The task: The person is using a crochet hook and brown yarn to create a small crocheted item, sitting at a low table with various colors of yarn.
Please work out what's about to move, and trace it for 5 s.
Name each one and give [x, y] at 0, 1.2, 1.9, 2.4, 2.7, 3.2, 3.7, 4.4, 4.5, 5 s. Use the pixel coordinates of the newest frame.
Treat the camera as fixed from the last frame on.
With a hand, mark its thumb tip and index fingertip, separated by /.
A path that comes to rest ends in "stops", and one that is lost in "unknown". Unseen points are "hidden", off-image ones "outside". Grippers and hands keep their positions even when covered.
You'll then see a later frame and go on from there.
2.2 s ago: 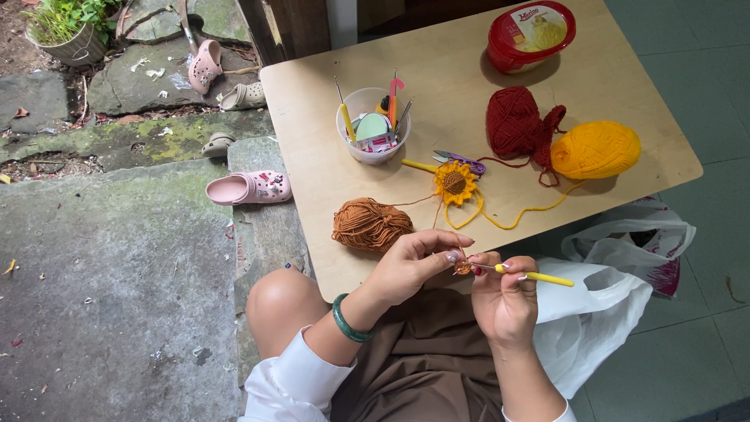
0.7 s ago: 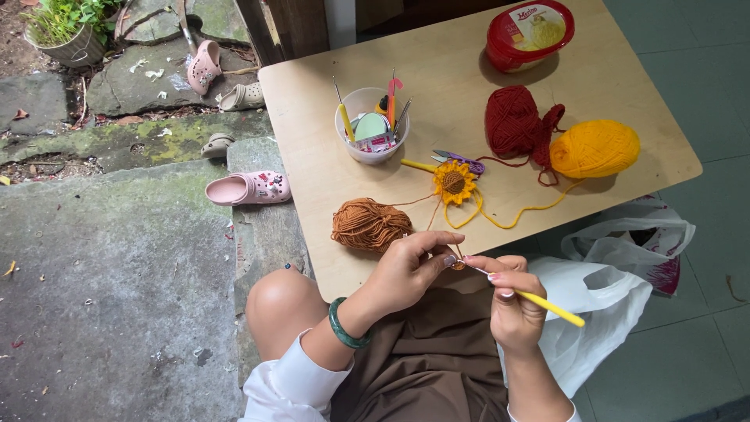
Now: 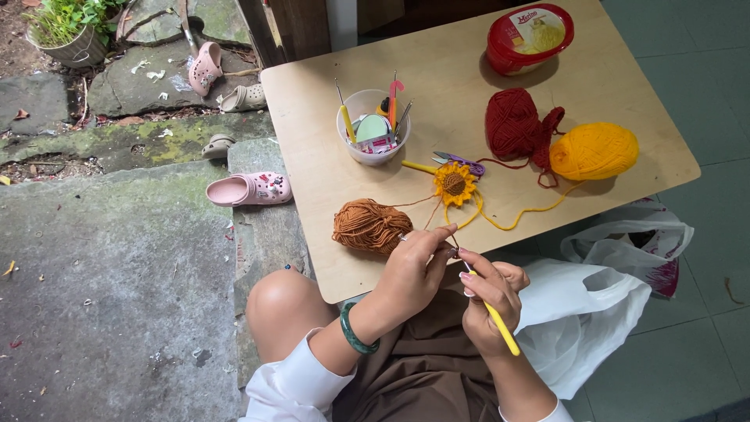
yellow-handled crochet hook: [486, 302] [477, 303] [477, 300] [486, 310] [477, 303] [508, 295] [520, 294] [520, 288] [507, 293] [513, 298]
small brown crocheted piece: [455, 254] [464, 261] [466, 259] [462, 263] [468, 262] [457, 261] [456, 262] [463, 268] [467, 275] [466, 269]
left hand: [446, 249]/[453, 227] [459, 258]/[462, 230] [459, 257]/[458, 224] [458, 259]/[463, 220] [458, 260]/[463, 221] [451, 257]/[453, 217] [449, 258]/[456, 218] [457, 264]/[470, 235] [462, 274]/[474, 243] [454, 257]/[471, 240]
right hand: [474, 280]/[463, 281] [491, 285]/[460, 286] [474, 283]/[459, 286] [480, 279]/[465, 289] [478, 285]/[460, 288] [483, 280]/[480, 282] [494, 282]/[490, 280] [500, 284]/[502, 276] [487, 288]/[486, 283] [492, 287]/[488, 285]

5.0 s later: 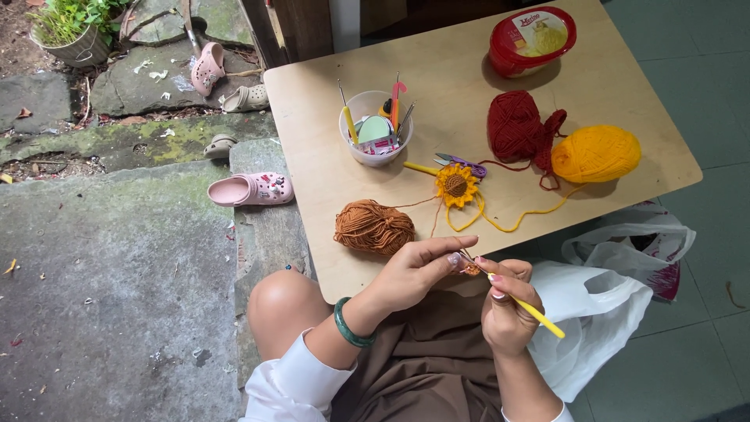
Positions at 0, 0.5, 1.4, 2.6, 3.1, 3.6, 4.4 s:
yellow-handled crochet hook: [516, 298] [504, 304] [489, 303] [526, 280] [508, 285] [499, 263] [492, 264]
left hand: [458, 257]/[474, 239] [466, 266]/[479, 246] [471, 274]/[471, 229] [450, 276]/[469, 243] [454, 266]/[465, 232] stops
right hand: [495, 287]/[492, 285] [485, 286]/[479, 289] [479, 282]/[473, 291] [513, 282]/[505, 275] [492, 282]/[495, 274] [504, 265]/[497, 257] [503, 265]/[494, 260]

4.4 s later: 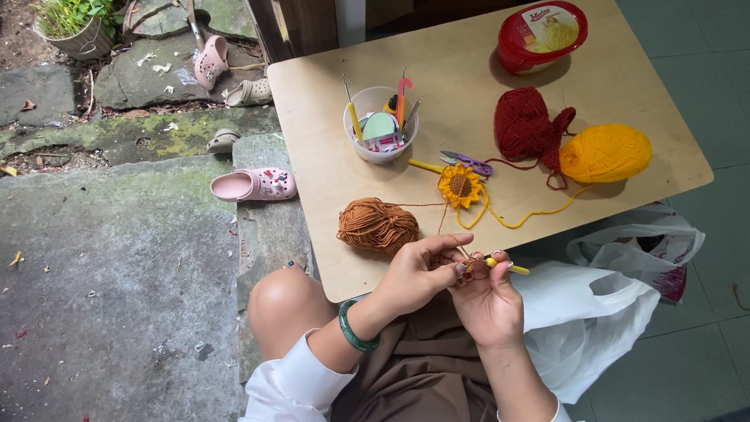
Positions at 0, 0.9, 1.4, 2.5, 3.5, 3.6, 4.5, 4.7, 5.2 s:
yellow-handled crochet hook: [497, 264] [529, 300] [522, 308] [534, 301] [489, 307] [488, 306] [499, 310] stops
right hand: [508, 265]/[499, 259] [510, 294]/[504, 289] [503, 298]/[497, 298] [513, 296]/[508, 292] [485, 285]/[473, 284] [482, 283]/[474, 285] [486, 297]/[483, 288] [483, 293]/[480, 288] [487, 283]/[481, 290]

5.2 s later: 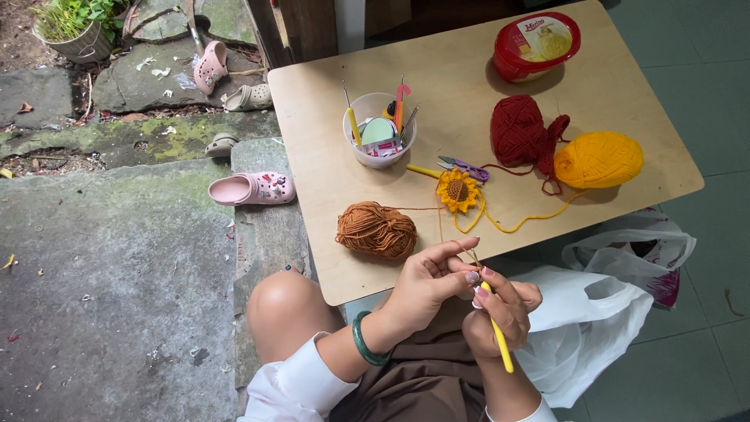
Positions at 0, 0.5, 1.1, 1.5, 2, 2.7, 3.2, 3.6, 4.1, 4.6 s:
yellow-handled crochet hook: [493, 314] [518, 309] [532, 313] [538, 294] [517, 312] [525, 295] [541, 293] [521, 286] [525, 281] [537, 294]
small brown crocheted piece: [478, 273] [467, 276] [463, 285] [466, 283] [475, 282] [474, 278] [467, 288] [468, 271] [467, 284] [464, 287]
left hand: [472, 275]/[474, 241] [463, 275]/[470, 242] [456, 285]/[474, 257] [457, 286]/[474, 253] [472, 286]/[484, 257] [467, 282]/[482, 245] [459, 288]/[483, 269] [465, 271]/[475, 248] [456, 287]/[481, 265] [454, 287]/[480, 270]
right hand: [484, 287]/[478, 294] [500, 297]/[495, 303] [505, 302]/[504, 309] [520, 290]/[514, 283] [500, 299]/[497, 299] [508, 297]/[510, 291] [526, 296]/[520, 286] [506, 284]/[508, 277] [514, 284]/[505, 281] [512, 292]/[503, 289]

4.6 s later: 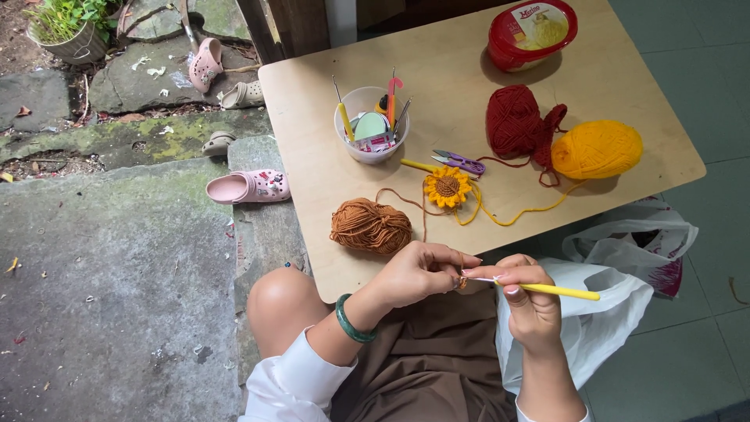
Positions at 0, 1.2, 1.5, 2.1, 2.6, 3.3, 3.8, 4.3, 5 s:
yellow-handled crochet hook: [534, 287] [528, 288] [530, 274] [518, 287] [490, 297] [508, 284] [519, 288] [532, 294] [541, 291]
small brown crocheted piece: [462, 281] [462, 266] [464, 267] [470, 265] [473, 260] [469, 260] [465, 259] [462, 274] [462, 280]
left hand: [451, 282]/[478, 264] [461, 272]/[474, 242] [458, 272]/[477, 246] [468, 273]/[483, 248] [472, 262]/[479, 231] [465, 267]/[478, 232] [462, 266]/[475, 232] [458, 278]/[479, 245] [454, 284]/[481, 256]
right hand: [508, 287]/[500, 283] [505, 291]/[490, 282] [515, 274]/[497, 274] [502, 286]/[492, 276] [477, 281]/[469, 281] [494, 274]/[487, 270] [502, 280]/[495, 273] [513, 289]/[502, 288] [523, 287]/[510, 286]

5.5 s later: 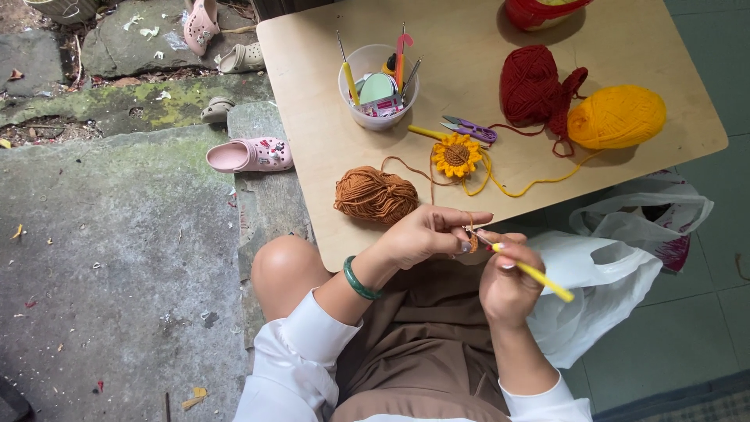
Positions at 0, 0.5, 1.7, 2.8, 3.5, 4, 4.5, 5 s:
yellow-handled crochet hook: [518, 264] [527, 250] [538, 261] [538, 252] [535, 252] [534, 253] [534, 254] [535, 259]
left hand: [467, 249]/[487, 215] [466, 249]/[484, 219] [479, 251]/[484, 212] [482, 252]/[484, 228] [486, 257]/[484, 219] [483, 248]/[483, 219] [478, 249]/[483, 209] [473, 246]/[481, 214]
right hand: [509, 261]/[501, 253] [523, 251]/[510, 246] [532, 262]/[519, 255] [539, 254]/[527, 247] [533, 254]/[524, 245] [532, 254]/[522, 246] [532, 255]/[521, 248] [530, 260]/[517, 256]

